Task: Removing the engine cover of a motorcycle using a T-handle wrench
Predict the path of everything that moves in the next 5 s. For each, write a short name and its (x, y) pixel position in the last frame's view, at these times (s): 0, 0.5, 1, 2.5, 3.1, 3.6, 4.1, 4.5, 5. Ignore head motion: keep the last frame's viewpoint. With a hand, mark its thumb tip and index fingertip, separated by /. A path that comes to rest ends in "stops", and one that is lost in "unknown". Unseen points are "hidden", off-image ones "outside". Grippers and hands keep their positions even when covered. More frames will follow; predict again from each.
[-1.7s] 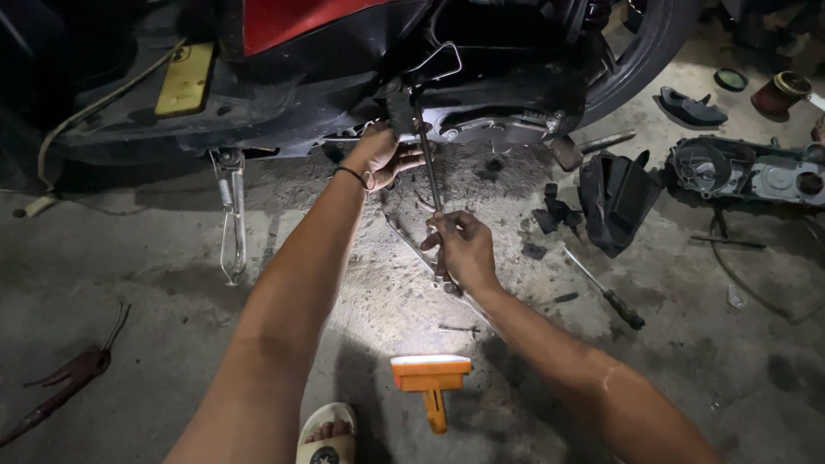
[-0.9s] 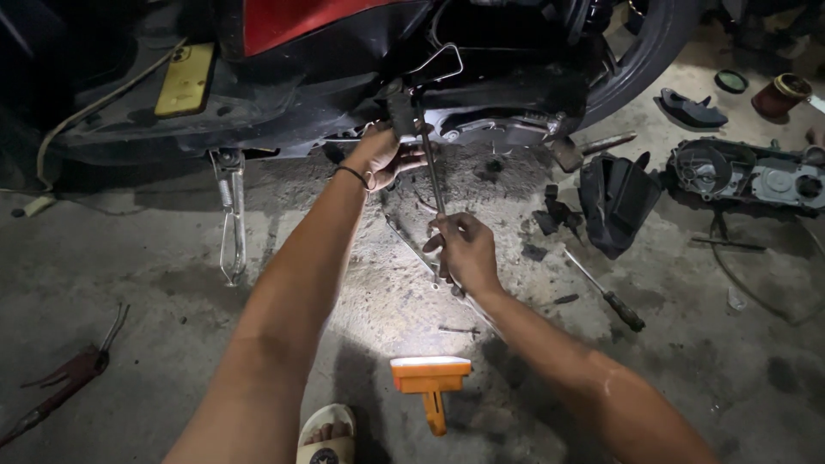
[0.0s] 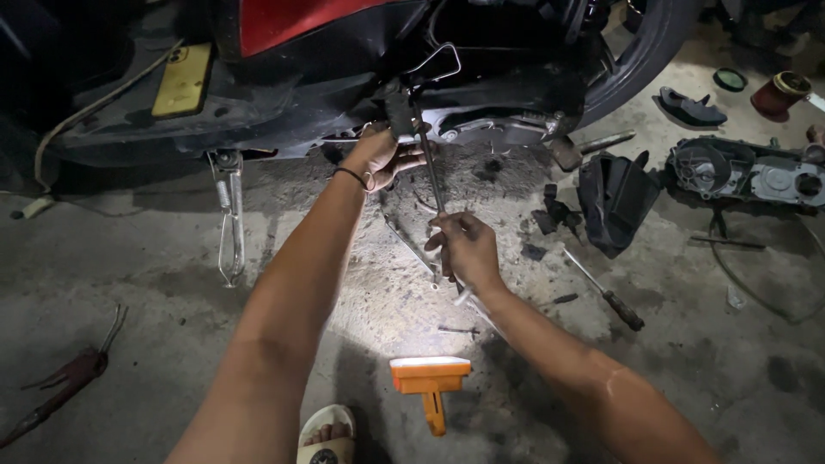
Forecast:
T-handle wrench: (437, 202) (437, 202) (429, 200) (420, 199) (418, 192) (430, 194) (431, 197) (420, 198) (423, 207)
left hand: (424, 123)/(423, 128) (425, 122)/(424, 123) (415, 122)/(417, 122) (393, 118)/(392, 131) (394, 127)/(392, 129) (396, 130)/(395, 132) (417, 134)/(428, 138) (414, 168)/(425, 157) (419, 169)/(423, 167)
right hand: (441, 215)/(436, 224) (439, 212)/(432, 222) (427, 209)/(422, 222) (420, 198)/(411, 207) (413, 205)/(412, 211) (436, 206)/(438, 221) (441, 207)/(428, 206) (430, 210)/(416, 208) (332, 357)/(325, 352)

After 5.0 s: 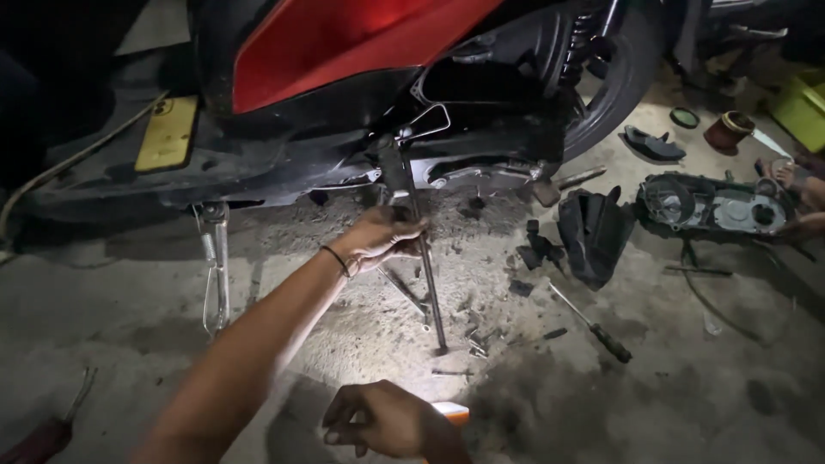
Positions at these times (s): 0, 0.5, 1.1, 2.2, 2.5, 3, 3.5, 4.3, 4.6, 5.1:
T-handle wrench: (427, 264) (437, 268) (418, 273) (448, 265) (444, 267) (450, 267) (506, 295) (495, 303) (487, 298) (477, 295)
left hand: (421, 228)/(425, 225) (430, 220)/(432, 228) (414, 227)/(417, 225) (435, 217)/(436, 220) (429, 239)/(433, 224) (452, 246)/(438, 248) (421, 163)/(420, 166) (410, 156)/(414, 166) (411, 155)/(410, 169) (415, 161)/(416, 162)
right hand: (343, 430)/(336, 426) (443, 340)/(452, 315) (409, 424)/(412, 407) (455, 337)/(483, 328) (486, 354)/(506, 327) (506, 328)/(461, 295) (565, 337)/(534, 348) (544, 331)/(521, 349) (533, 326)/(516, 346) (521, 319)/(507, 339)

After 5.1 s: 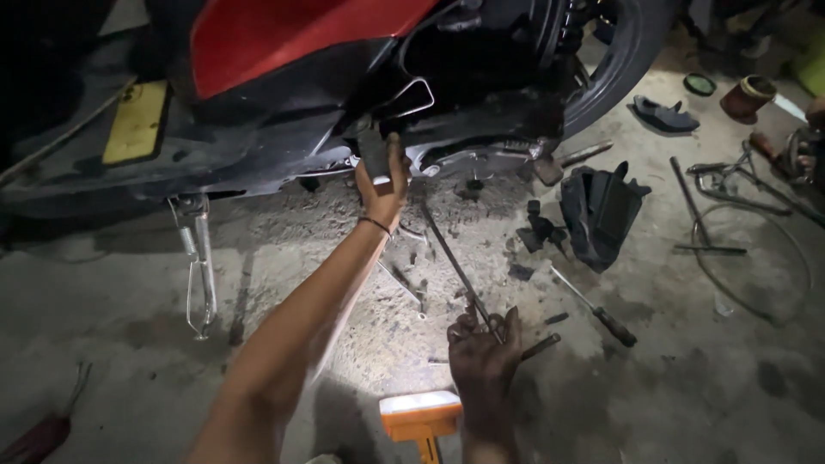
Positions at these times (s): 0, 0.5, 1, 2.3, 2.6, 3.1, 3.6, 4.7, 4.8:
T-handle wrench: (465, 281) (458, 291) (438, 316) (433, 315) (466, 309) (467, 309) (459, 305) (461, 294) (461, 294)
left hand: (396, 139)/(397, 140) (378, 150)/(382, 153) (358, 164)/(360, 163) (352, 157)/(354, 160) (361, 154)/(357, 161) (366, 162)/(354, 162) (365, 157)/(354, 153) (393, 155)/(401, 152) (389, 157)/(398, 155)
right hand: (512, 306)/(496, 327) (472, 309)/(474, 311) (417, 370)/(433, 319) (437, 371)/(441, 348) (495, 321)/(492, 320) (512, 321)/(503, 326) (493, 328)/(494, 331) (575, 104)/(549, 123) (568, 99)/(551, 116)

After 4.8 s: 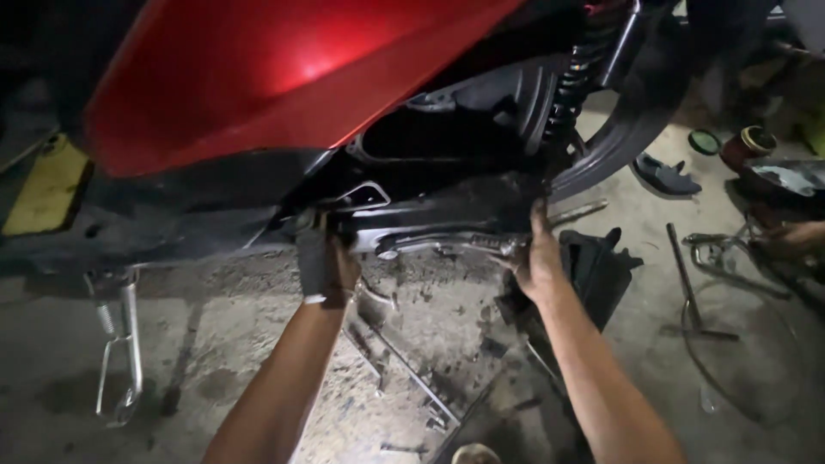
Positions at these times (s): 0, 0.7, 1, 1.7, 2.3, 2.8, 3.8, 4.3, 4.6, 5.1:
black engine cover with kick-start lever: (446, 220) (437, 221) (436, 215) (435, 230) (439, 226) (440, 227) (436, 233) (429, 231) (431, 242) (430, 238)
left hand: (333, 233)/(343, 230) (315, 241)/(325, 245) (318, 243)/(323, 249) (340, 276)/(332, 267) (333, 259)/(325, 248) (319, 261)/(327, 254) (321, 278)/(324, 288) (306, 273)/(322, 278) (313, 300)/(320, 302) (314, 282)/(308, 274)
right hand: (536, 197)/(519, 203) (529, 189)/(523, 187) (528, 188)/(522, 184) (538, 203)/(522, 195) (542, 198)/(501, 193) (540, 199)/(501, 195) (523, 217)/(494, 213) (520, 221)/(499, 215) (522, 219)/(503, 213) (526, 221)/(509, 215)

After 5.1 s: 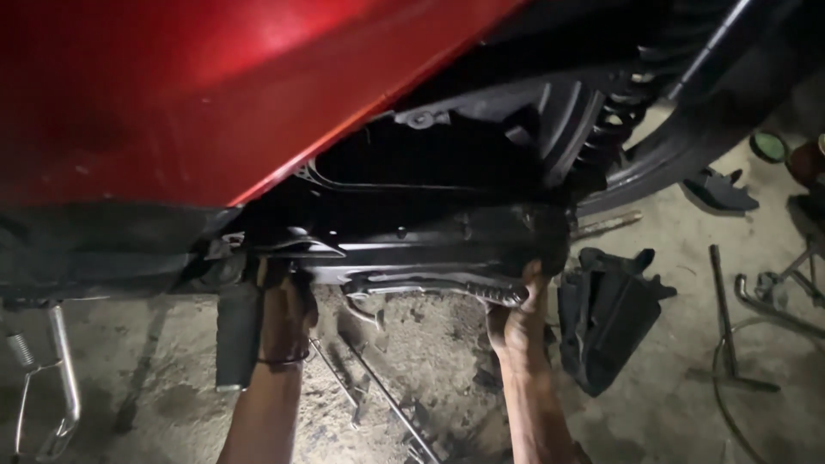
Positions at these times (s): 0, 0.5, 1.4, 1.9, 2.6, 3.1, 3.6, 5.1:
black engine cover with kick-start lever: (429, 251) (431, 265) (438, 243) (440, 261) (443, 257) (450, 251) (446, 240) (449, 254)
left hand: (303, 278)/(298, 268) (300, 326)/(292, 293) (298, 261)/(291, 240) (294, 251)/(289, 246) (329, 232)/(307, 220) (320, 223)/(307, 208) (323, 212)/(316, 203) (324, 238)/(310, 220)
right hand: (541, 264)/(521, 249) (544, 261)/(518, 241) (536, 244)/(545, 231) (554, 238)/(563, 234) (579, 237)/(565, 230) (584, 226)/(574, 223) (600, 253)/(605, 245) (583, 255)/(573, 241)

